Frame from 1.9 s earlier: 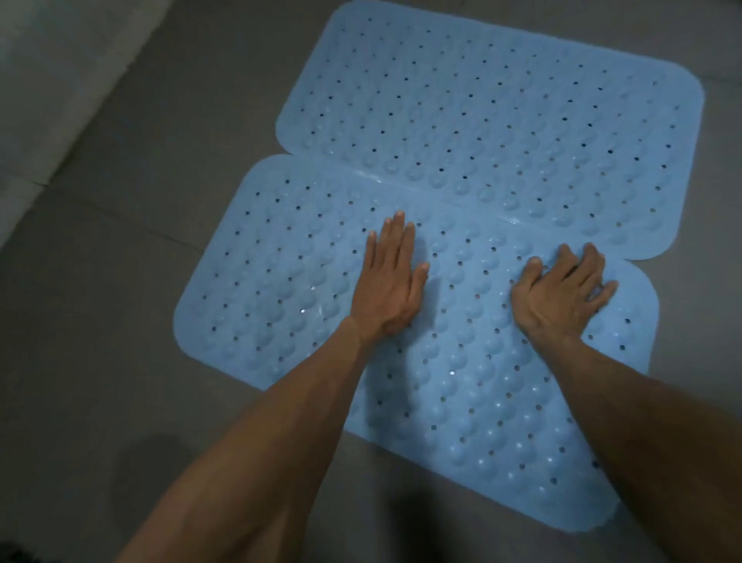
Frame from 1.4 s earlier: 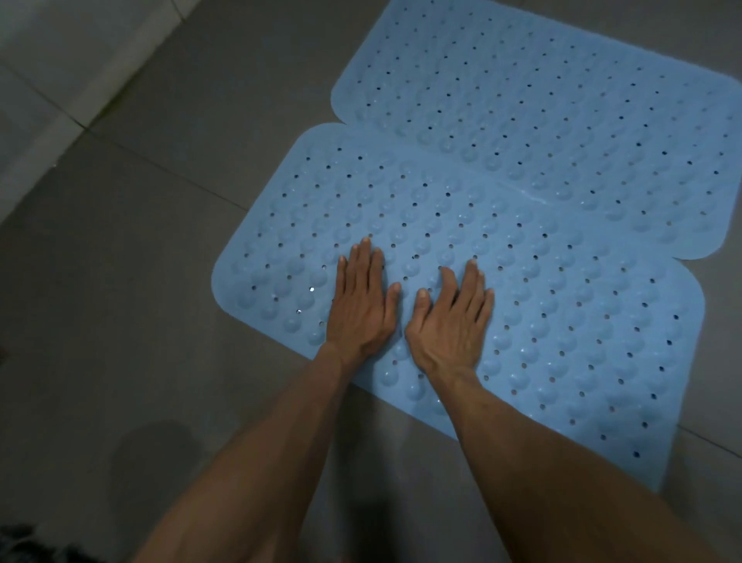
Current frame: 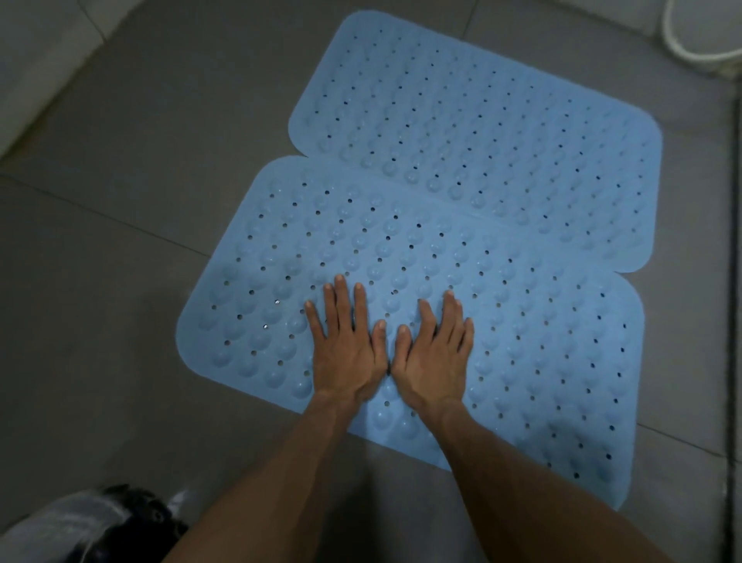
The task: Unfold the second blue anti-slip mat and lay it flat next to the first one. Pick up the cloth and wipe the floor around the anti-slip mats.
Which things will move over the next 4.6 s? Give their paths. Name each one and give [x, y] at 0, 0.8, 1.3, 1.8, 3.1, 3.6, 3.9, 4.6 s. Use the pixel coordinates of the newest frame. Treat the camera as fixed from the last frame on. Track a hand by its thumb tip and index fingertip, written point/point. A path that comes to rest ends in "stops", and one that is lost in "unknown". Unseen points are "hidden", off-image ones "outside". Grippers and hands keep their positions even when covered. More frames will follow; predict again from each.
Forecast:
left hand: [379, 324]/[353, 287] [458, 285]/[375, 232] unknown
right hand: [406, 328]/[429, 303] [593, 253]/[566, 223] unknown

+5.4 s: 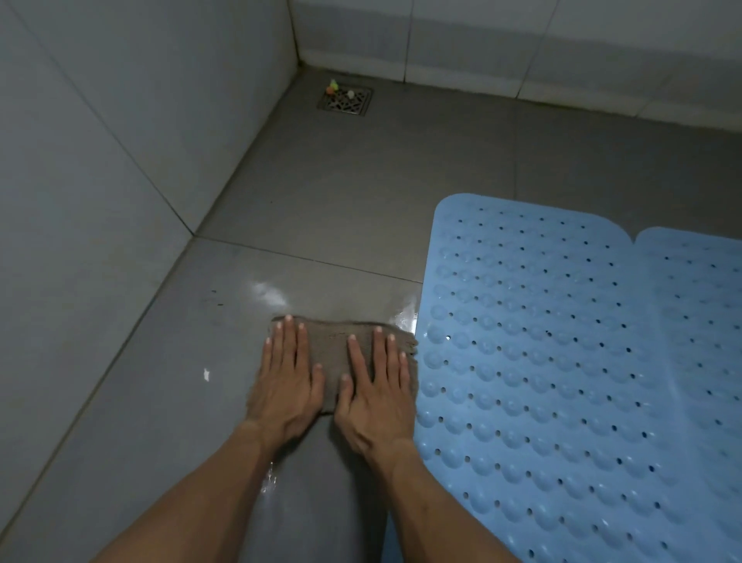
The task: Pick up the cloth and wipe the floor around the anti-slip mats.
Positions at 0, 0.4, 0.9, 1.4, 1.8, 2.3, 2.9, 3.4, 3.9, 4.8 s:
grey-brown cloth: [333, 366] [354, 275] [368, 207] [367, 201] [371, 174] [455, 163] [668, 195] outside outside outside
left hand: [317, 363]/[296, 323] [343, 267]/[323, 242] [359, 200]/[340, 180] [359, 192]/[341, 177] [366, 162]/[343, 150] [455, 152]/[429, 140] [673, 185]/[642, 167] outside outside outside
right hand: [347, 374]/[357, 333] [367, 274]/[376, 246] [379, 202]/[384, 181] [378, 192]/[384, 172] [384, 169]/[386, 151] [473, 158]/[474, 141] [691, 192]/[690, 177] outside outside outside

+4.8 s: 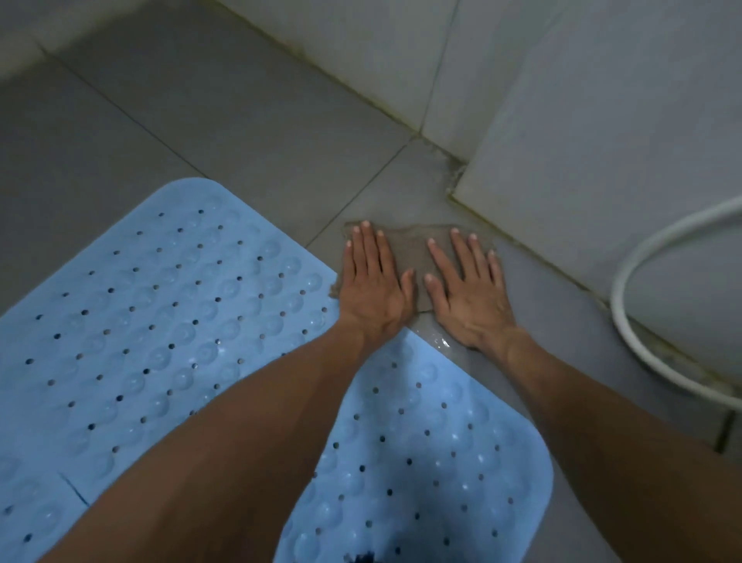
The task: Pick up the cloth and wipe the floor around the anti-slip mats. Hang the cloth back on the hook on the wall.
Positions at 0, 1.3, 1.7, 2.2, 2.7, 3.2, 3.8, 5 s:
grey-brown cloth: [417, 267] [594, 505] outside outside outside outside outside hidden
left hand: [405, 269]/[373, 236] [581, 514]/[593, 452] outside outside outside outside outside unknown
right hand: [433, 278]/[437, 242] [587, 526]/[622, 497] outside outside outside outside outside unknown

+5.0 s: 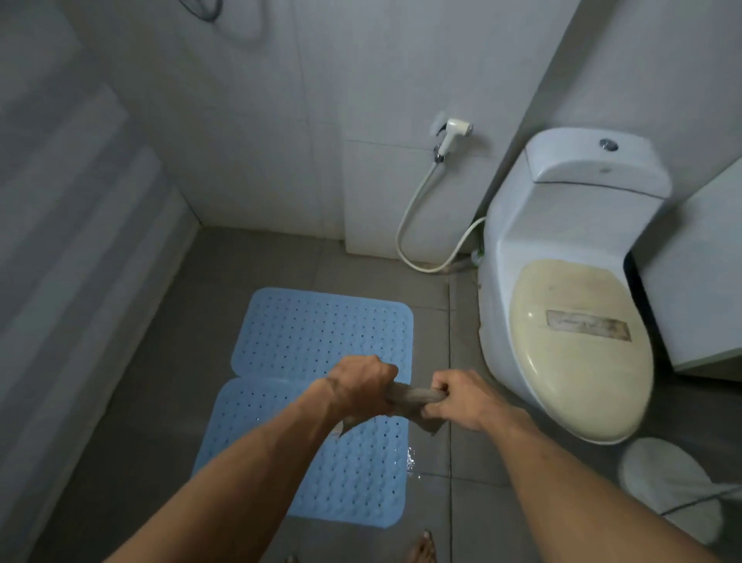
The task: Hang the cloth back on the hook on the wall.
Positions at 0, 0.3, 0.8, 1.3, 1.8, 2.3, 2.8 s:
grey-brown cloth: [401, 402] [380, 385] [354, 368] outside hidden hidden hidden
left hand: [395, 402]/[384, 380] [370, 389]/[333, 372] [303, 361]/[273, 370] outside unknown
right hand: [423, 414]/[438, 402] [408, 386]/[423, 369] [370, 347]/[392, 326] [55, 520]/[81, 479] unknown

